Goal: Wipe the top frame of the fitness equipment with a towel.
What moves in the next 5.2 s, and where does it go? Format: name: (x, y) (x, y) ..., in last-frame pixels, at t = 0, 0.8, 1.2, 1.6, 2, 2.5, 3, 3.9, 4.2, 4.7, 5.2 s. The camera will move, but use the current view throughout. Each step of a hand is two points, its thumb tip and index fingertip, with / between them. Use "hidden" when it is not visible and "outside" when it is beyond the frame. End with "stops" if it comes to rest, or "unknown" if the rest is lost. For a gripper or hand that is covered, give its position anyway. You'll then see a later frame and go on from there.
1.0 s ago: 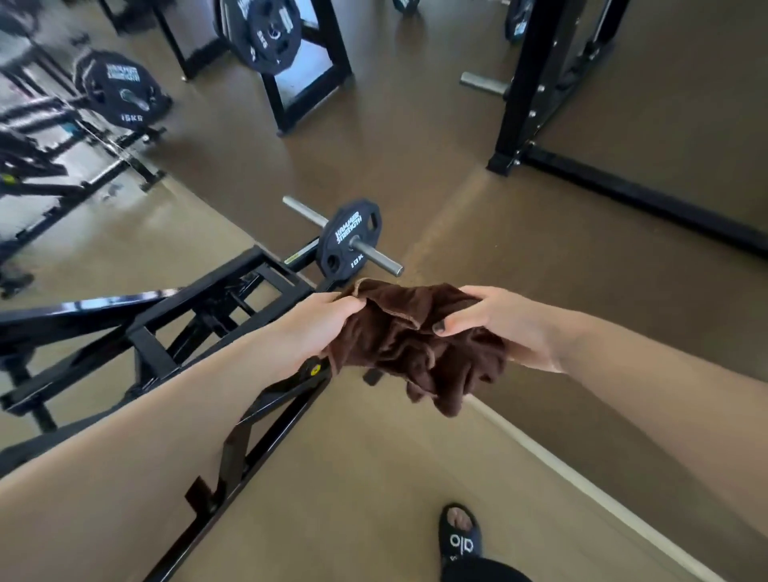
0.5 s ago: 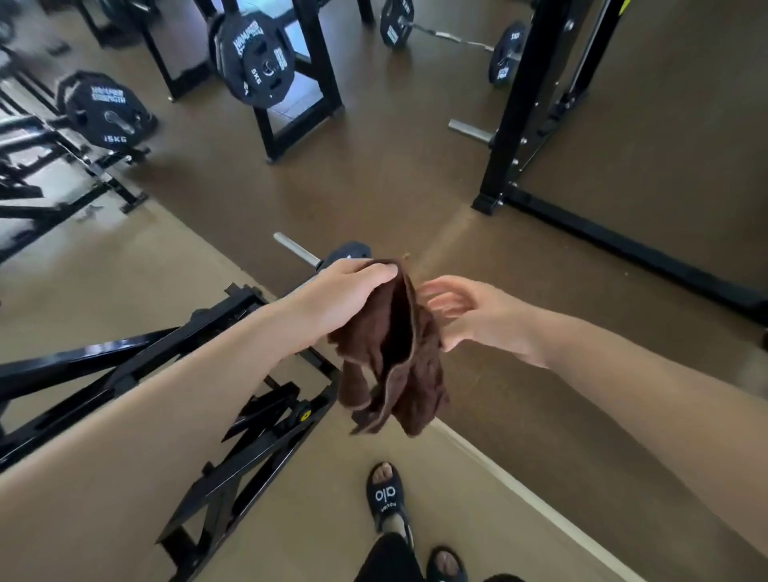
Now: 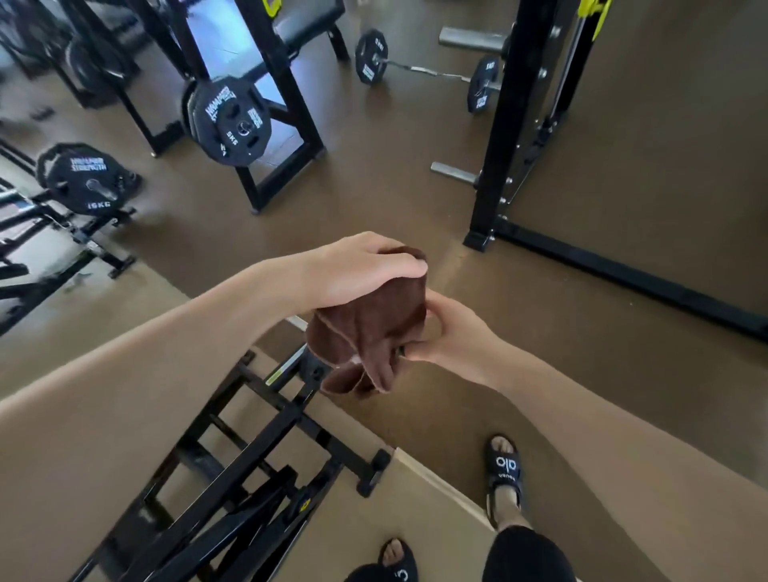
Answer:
brown towel: (370, 322) (403, 112) (378, 74) (361, 57) (300, 57) (193, 42) (113, 49) (30, 60) (15, 37) outside outside
left hand: (426, 266)/(409, 292) (362, 56)/(354, 67) (343, 41)/(318, 37) (335, 74)/(342, 116) (280, 60)/(293, 63) (166, 42)/(161, 40) (97, 48)/(89, 44) (1, 48)/(11, 59) outside outside outside
right hand: (402, 352)/(389, 307) (454, 131)/(440, 126) (383, 48)/(375, 59) (351, 39)/(356, 42) (284, 29)/(284, 39) (192, 25)/(188, 31) (130, 43)/(115, 41) (25, 48)/(31, 58) (11, 30)/(11, 36) outside outside/(0, 11)

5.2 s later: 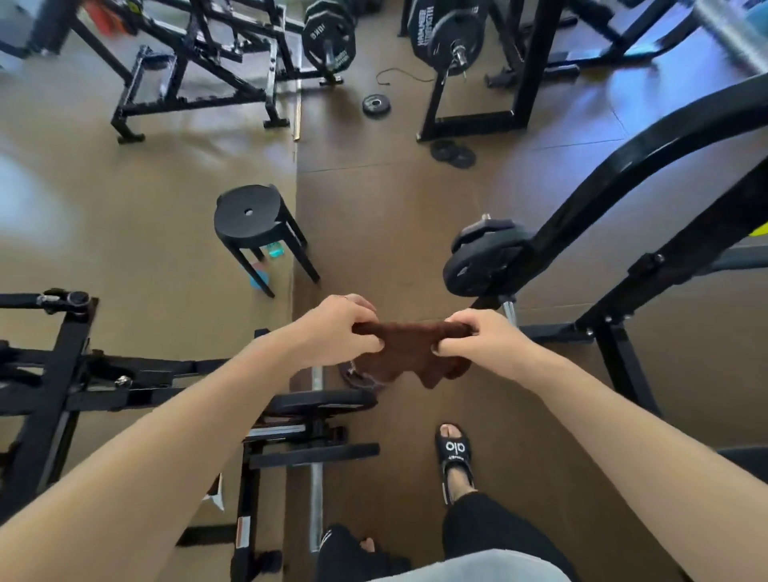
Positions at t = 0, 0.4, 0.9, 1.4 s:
brown towel: (410, 350) (402, 239) (322, 177) (301, 109)
left hand: (382, 337)/(380, 340) (365, 211)/(363, 225) (325, 144)/(311, 170) (272, 102)/(275, 103)
right hand: (431, 343)/(438, 345) (414, 214)/(414, 209) (328, 204)/(306, 160) (300, 90)/(302, 110)

